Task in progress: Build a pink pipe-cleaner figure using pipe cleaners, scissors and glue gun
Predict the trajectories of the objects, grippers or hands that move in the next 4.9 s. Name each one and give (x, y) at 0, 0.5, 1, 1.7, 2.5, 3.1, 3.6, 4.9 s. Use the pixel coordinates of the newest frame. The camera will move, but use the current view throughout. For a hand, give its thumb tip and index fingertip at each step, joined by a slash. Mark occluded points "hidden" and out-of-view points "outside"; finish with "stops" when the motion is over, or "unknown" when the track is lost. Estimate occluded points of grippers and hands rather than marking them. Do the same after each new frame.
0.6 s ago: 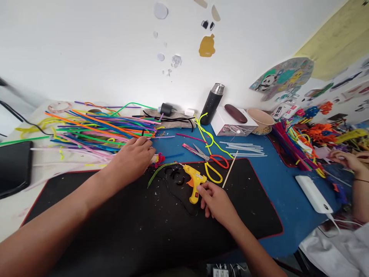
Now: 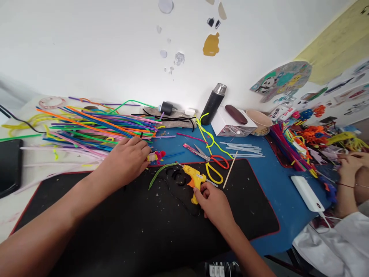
yellow hot glue gun: (195, 178) (203, 178) (196, 168) (189, 162) (188, 153) (168, 145) (159, 150) (193, 150)
pink pipe-cleaner figure: (153, 157) (139, 140) (124, 143) (124, 145) (107, 134) (115, 142) (115, 151) (132, 145)
long black pipe cleaner: (141, 136) (115, 178) (105, 178) (109, 177) (104, 165) (173, 183) (163, 190) (188, 144)
left hand: (151, 157)/(148, 158) (145, 146)/(138, 142) (130, 144)/(139, 141) (126, 141)/(135, 142) (116, 136)/(126, 133) (120, 148)/(138, 145) (122, 154)/(144, 153) (144, 147)/(141, 142)
right hand: (194, 188)/(200, 196) (201, 186)/(203, 193) (199, 173)/(196, 189) (187, 173)/(187, 180) (181, 164)/(184, 171) (161, 153)/(160, 159) (147, 155)/(144, 162) (194, 155)/(180, 160)

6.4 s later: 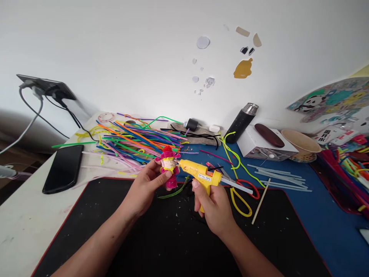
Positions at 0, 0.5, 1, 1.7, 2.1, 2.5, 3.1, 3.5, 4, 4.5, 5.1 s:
yellow hot glue gun: (202, 174) (203, 174) (203, 175) (203, 175) (201, 177) (200, 177) (202, 177) (202, 177) (200, 179) (198, 180) (198, 180)
left hand: (176, 174)/(171, 166) (176, 174)/(171, 166) (176, 175)/(171, 167) (175, 173)/(172, 165) (176, 175)/(171, 166) (175, 174)/(168, 166) (174, 173)/(167, 167) (174, 172)/(166, 166) (173, 173)/(164, 167) stops
right hand: (193, 179)/(196, 207) (193, 178)/(198, 210) (193, 179)/(198, 211) (192, 179)/(199, 211) (189, 182)/(197, 209) (188, 183)/(195, 208) (190, 182)/(196, 205) (190, 182)/(196, 205) (189, 184)/(194, 204) (187, 186)/(193, 206) (186, 187)/(192, 206)

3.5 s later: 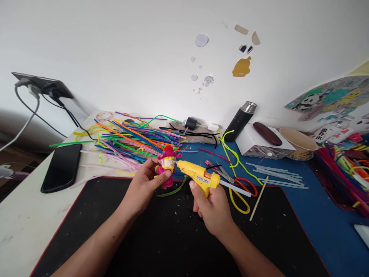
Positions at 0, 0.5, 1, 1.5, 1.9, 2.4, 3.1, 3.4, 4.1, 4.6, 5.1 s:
right hand: (189, 180)/(195, 202) (188, 182)/(192, 202) (186, 184)/(192, 204) (185, 185)/(191, 204) (184, 185)/(192, 205) (184, 186)/(191, 205) (186, 185)/(195, 207) (187, 185)/(194, 207) (188, 184)/(196, 206) (190, 183)/(193, 205) (192, 183)/(190, 200)

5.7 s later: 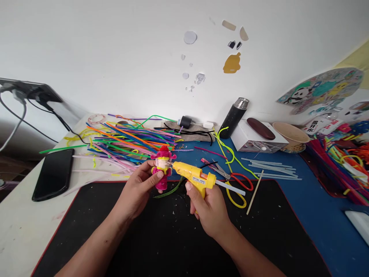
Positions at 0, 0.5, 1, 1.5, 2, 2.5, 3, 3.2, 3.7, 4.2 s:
yellow hot glue gun: (197, 176) (197, 177) (198, 176) (198, 176) (197, 177) (196, 178) (195, 179) (193, 179) stops
right hand: (186, 182)/(191, 205) (186, 182)/(193, 207) (187, 182)/(193, 207) (186, 182)/(193, 207) (186, 184)/(193, 208) (185, 184)/(192, 206) (183, 185)/(189, 205) (182, 185)/(190, 207) (179, 188)/(187, 208) (179, 187)/(189, 209)

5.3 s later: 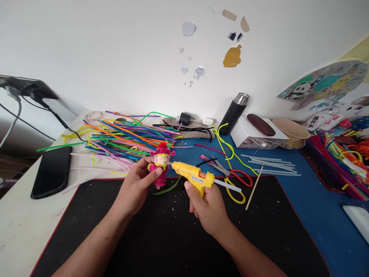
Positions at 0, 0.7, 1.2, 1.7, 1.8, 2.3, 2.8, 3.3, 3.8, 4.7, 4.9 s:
yellow hot glue gun: (195, 176) (196, 175) (198, 175) (200, 173) (196, 176) (172, 179) (170, 196) stops
pink pipe-cleaner figure: (160, 165) (161, 165) (158, 165) (148, 158) (145, 157) (139, 156) (145, 158) (159, 164) (160, 164) (167, 171) (170, 174)
tiny black pipe-cleaner piece: hidden hidden hidden hidden hidden hidden hidden hidden (194, 183) (192, 175) (183, 169)
left hand: (164, 167)/(159, 164) (164, 167)/(159, 164) (162, 167)/(157, 163) (152, 161)/(148, 157) (148, 159)/(145, 156) (142, 158)/(140, 155) (148, 161)/(147, 155) (160, 167)/(157, 163) (161, 167)/(157, 164) (171, 176)/(166, 171) (174, 177)/(170, 173)
right hand: (184, 182)/(192, 207) (185, 181)/(192, 206) (186, 179)/(191, 204) (199, 179)/(191, 178) (193, 183)/(188, 184) (175, 188)/(178, 181) (177, 187)/(176, 184) (196, 186)/(193, 186) (198, 185)/(195, 184) (195, 175)/(193, 178) (188, 172)/(186, 173)

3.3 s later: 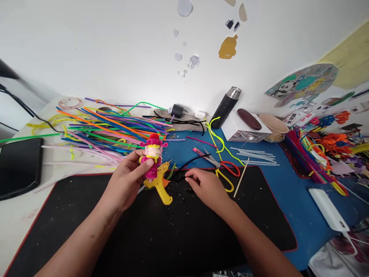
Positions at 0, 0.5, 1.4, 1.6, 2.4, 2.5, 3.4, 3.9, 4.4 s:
pink pipe-cleaner figure: (152, 156) (153, 156) (161, 164) (164, 166) (165, 167) (166, 169) (209, 208) (208, 203) (212, 204)
tiny black pipe-cleaner piece: hidden (187, 175) (186, 167) (177, 162) (180, 176) (183, 179) (228, 198) (224, 202) (222, 203)
left hand: (154, 159)/(149, 156) (155, 159)/(150, 156) (166, 167)/(159, 163) (169, 169)/(163, 165) (170, 172)/(164, 169) (171, 172)/(166, 169) (222, 213)/(209, 205) (215, 206)/(206, 199) (209, 204)/(201, 197)
right hand: (189, 178)/(186, 178) (191, 177)/(188, 176) (189, 167)/(187, 170) (182, 164)/(180, 165) (184, 176)/(183, 180) (186, 180)/(186, 183) (230, 198)/(227, 199) (228, 204)/(223, 204) (224, 204)/(222, 206)

